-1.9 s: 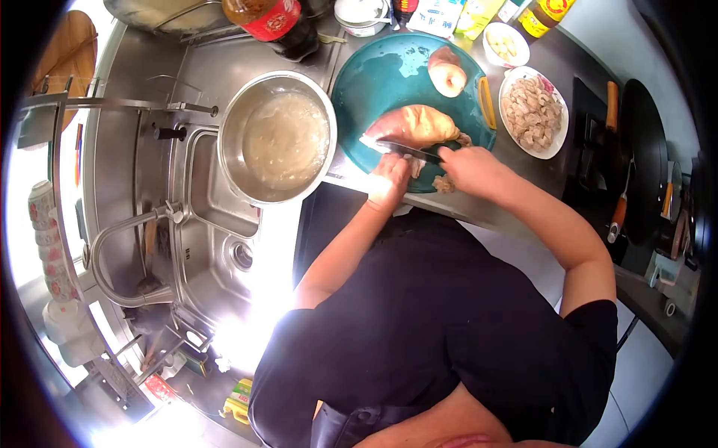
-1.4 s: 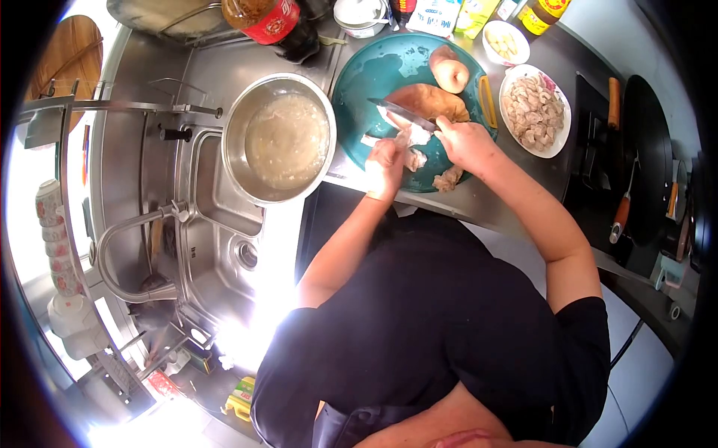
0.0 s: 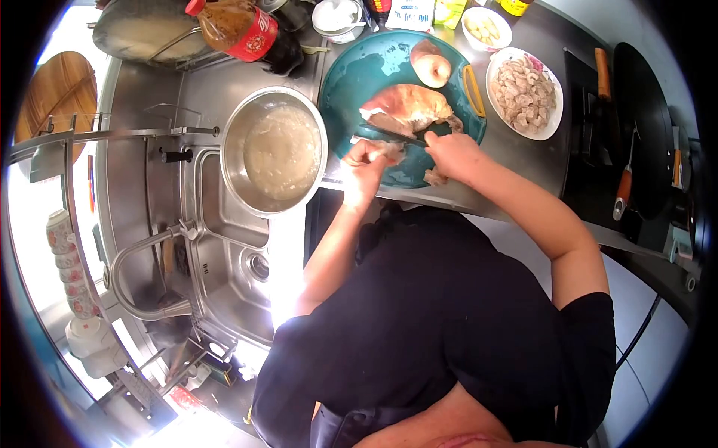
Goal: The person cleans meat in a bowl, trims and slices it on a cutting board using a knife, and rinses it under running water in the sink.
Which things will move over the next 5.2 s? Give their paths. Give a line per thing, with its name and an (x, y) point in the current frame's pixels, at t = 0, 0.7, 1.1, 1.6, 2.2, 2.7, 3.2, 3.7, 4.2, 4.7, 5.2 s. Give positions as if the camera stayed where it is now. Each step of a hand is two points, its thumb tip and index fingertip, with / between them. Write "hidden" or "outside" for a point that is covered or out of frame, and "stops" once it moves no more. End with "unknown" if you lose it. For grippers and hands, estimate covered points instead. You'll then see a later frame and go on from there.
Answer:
black kitchen knife: (398, 137) (427, 129) (430, 135) (426, 156) (384, 135) (381, 128) (453, 126) (461, 127) (463, 104) (461, 130) (443, 109)
thin pale meat strip: (370, 143) (375, 137) (382, 135) (377, 149) (384, 144) (327, 119) (284, 145) (297, 161) stops
small fatty meat scrap: (394, 153) (414, 161) (413, 159) (410, 146) (408, 143) (404, 144) (400, 145) (408, 137) (299, 210) (270, 390) hidden
left hand: (384, 154)/(382, 158) (392, 166)/(401, 153) (380, 137)/(380, 132) (363, 154)/(359, 160) (384, 153)/(383, 151) (325, 131)/(335, 112) (284, 144)/(283, 138) (416, 151)/(415, 139) (293, 208)/(304, 198) (270, 390)/(270, 387) (333, 380)/(334, 378)
right hand: (431, 156)/(437, 148) (453, 151)/(462, 149) (451, 167)/(459, 164) (449, 187)/(456, 182) (406, 162)/(412, 159) (404, 154)/(411, 149) (467, 158)/(474, 158) (476, 160)/(485, 164) (480, 133)/(484, 139) (472, 154)/(475, 138) (458, 132)/(461, 128)

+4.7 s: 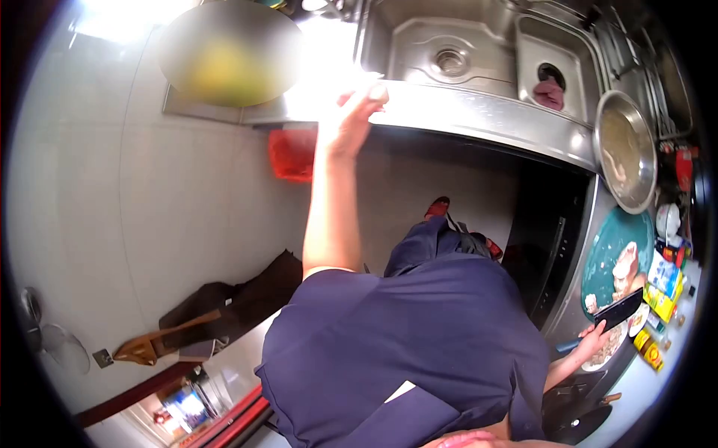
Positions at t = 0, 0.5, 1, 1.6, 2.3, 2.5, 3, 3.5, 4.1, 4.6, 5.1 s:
black kitchen knife: (616, 311) (623, 297) (605, 338) (596, 344) (609, 319) (612, 319) (610, 335) (621, 291) (618, 271) (618, 267) (600, 330)
large slab of meat: (627, 270) (627, 270) (627, 270) (638, 282) (638, 263) (640, 264) (647, 296) (625, 289) stops
long knobbly meat strip: (596, 306) (596, 306) (596, 306) (604, 303) (592, 283) (591, 268) (634, 263) (608, 247) (604, 255) (659, 243) (642, 265)
left hand: (364, 88)/(366, 86) (299, 158)/(297, 156) (605, 262)/(615, 254) (636, 286)/(639, 292) (618, 283)/(635, 260) (623, 267)/(638, 260) (640, 282)/(647, 289) (619, 258)/(625, 253) (616, 260)/(617, 257) (664, 250)/(663, 244) (628, 277)/(631, 269)
right hand: (604, 320)/(606, 319) (609, 306)/(607, 306) (590, 348)/(588, 349) (580, 356)/(575, 359) (596, 332)/(591, 335) (599, 332)/(593, 336) (596, 344)/(589, 348) (606, 311)/(604, 313) (603, 290)/(604, 294) (603, 288)/(605, 288) (586, 340)/(581, 343)

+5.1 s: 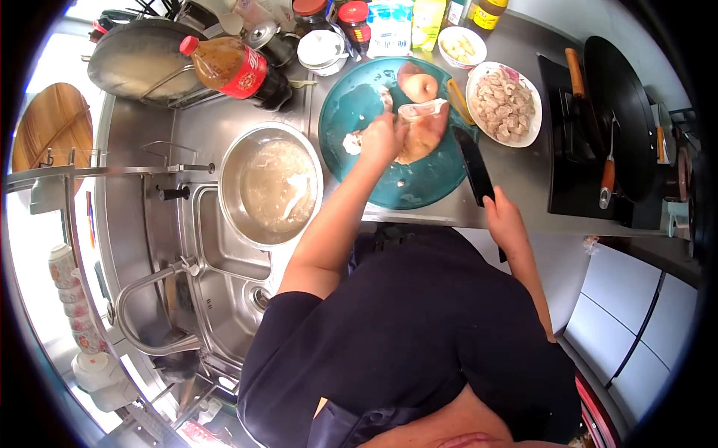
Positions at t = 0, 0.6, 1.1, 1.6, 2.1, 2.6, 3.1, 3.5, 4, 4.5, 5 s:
black kitchen knife: (475, 167) (450, 146) (446, 160) (441, 161) (442, 149) (445, 143) (455, 157) (428, 136) (435, 146) (446, 156) (444, 165)
large slab of meat: (421, 130) (407, 144) (416, 133) (418, 134) (424, 128) (423, 124) (423, 132) (418, 130) (424, 136) (414, 147) (408, 150)
left hand: (403, 128)/(393, 122) (417, 155)/(412, 150) (423, 151)/(413, 148) (426, 160)/(421, 146) (431, 155)/(428, 145) (435, 153)/(429, 142) (437, 169)/(435, 150) (435, 164)/(432, 150) (434, 163)/(429, 153) (417, 179)/(419, 161) (418, 181)/(415, 161)
right hand: (485, 199)/(491, 200) (469, 179)/(476, 178) (467, 192)/(474, 191) (470, 194)/(473, 191) (476, 189)/(476, 178) (475, 182)/(476, 173) (482, 189)/(487, 185) (458, 165)/(457, 158) (465, 182)/(472, 177) (466, 174)/(473, 177) (469, 191)/(478, 189)

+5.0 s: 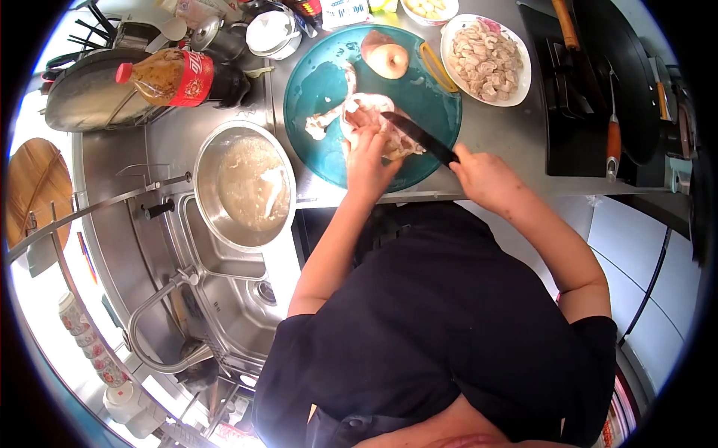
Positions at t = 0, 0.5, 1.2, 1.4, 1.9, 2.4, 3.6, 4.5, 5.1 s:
black kitchen knife: (423, 139) (393, 139) (445, 127) (439, 129) (434, 136) (452, 130) (422, 117) (413, 120) (411, 130)
large slab of meat: (379, 127) (380, 131) (355, 148) (365, 135) (372, 136) (376, 131) (372, 119) (372, 137) (330, 134)
short pink meat piece: hidden hidden hidden hidden hidden hidden (417, 107) (425, 124) (430, 113)
left hand: (397, 159)/(389, 138) (388, 170)/(386, 166) (371, 166)/(365, 161) (393, 140)/(389, 134) (413, 136)/(404, 125) (414, 117)/(411, 108) (399, 136)/(401, 108) (394, 140)/(399, 127) (341, 133)/(347, 119)
right hand: (454, 166)/(464, 161) (423, 163)/(431, 158) (469, 152)/(479, 151) (464, 156)/(475, 155) (457, 163)/(466, 162) (467, 161)/(475, 160) (447, 148)/(455, 143) (443, 149)/(439, 136) (439, 157)/(447, 150)

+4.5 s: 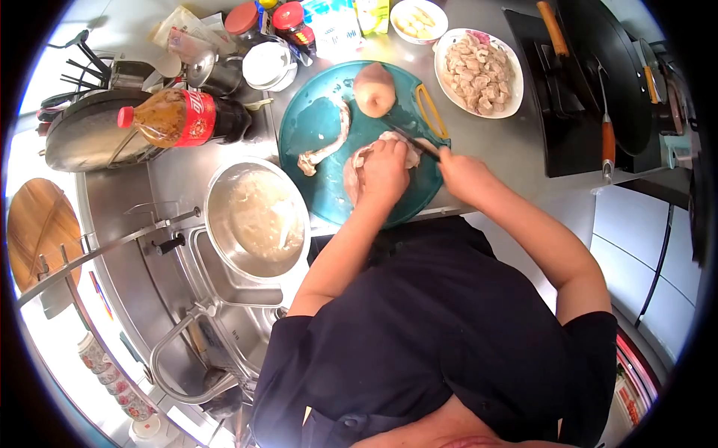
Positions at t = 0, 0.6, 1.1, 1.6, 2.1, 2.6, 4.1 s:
black kitchen knife: (415, 142) (415, 153) (474, 137) (442, 164) (442, 184) (429, 183) (436, 174)
large slab of meat: (377, 162) (337, 164) (348, 161) stops
short pink meat piece: (427, 146) (431, 134) (429, 134) (399, 168) (399, 185) (397, 184) (410, 167)
left hand: (399, 164)/(402, 150) (348, 162)/(352, 148) (429, 140)/(422, 128) (403, 170)/(402, 165) (394, 194)/(397, 187) (403, 203)/(398, 191) (424, 188)/(423, 174)
right hand: (447, 168)/(442, 155) (444, 176)/(451, 168) (489, 169)/(497, 170) (469, 184)/(477, 180) (473, 192)/(480, 183) (466, 188)/(470, 177) (470, 186)/(476, 179)

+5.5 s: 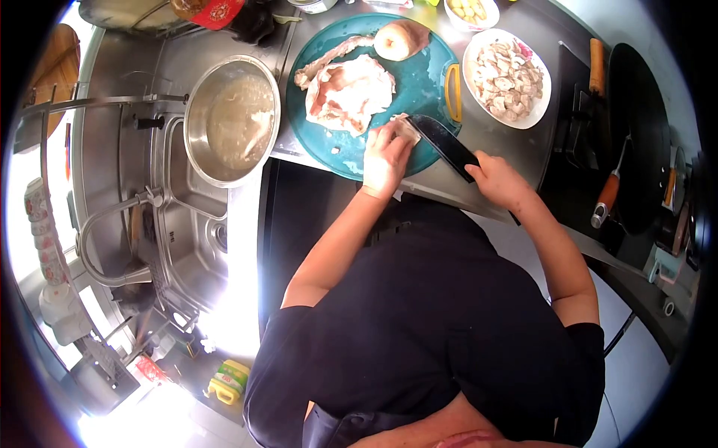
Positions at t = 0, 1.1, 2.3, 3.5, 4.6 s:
black kitchen knife: (447, 147) (449, 142) (417, 126) (364, 144) (375, 144)
thin pale meat strip: (257, 129) (257, 129) (222, 132) (341, 146) (353, 141)
short pink meat piece: (405, 128) (408, 122) hidden (409, 110) (409, 110)
left hand: (409, 144)/(409, 139) (399, 112)/(398, 113) (222, 131)/(229, 122) (360, 164)/(358, 151) (371, 164)/(374, 149)
right hand: (469, 166)/(480, 169) (469, 165)/(476, 165) (428, 156)/(430, 159) (412, 156)/(421, 150) (419, 160)/(425, 152)

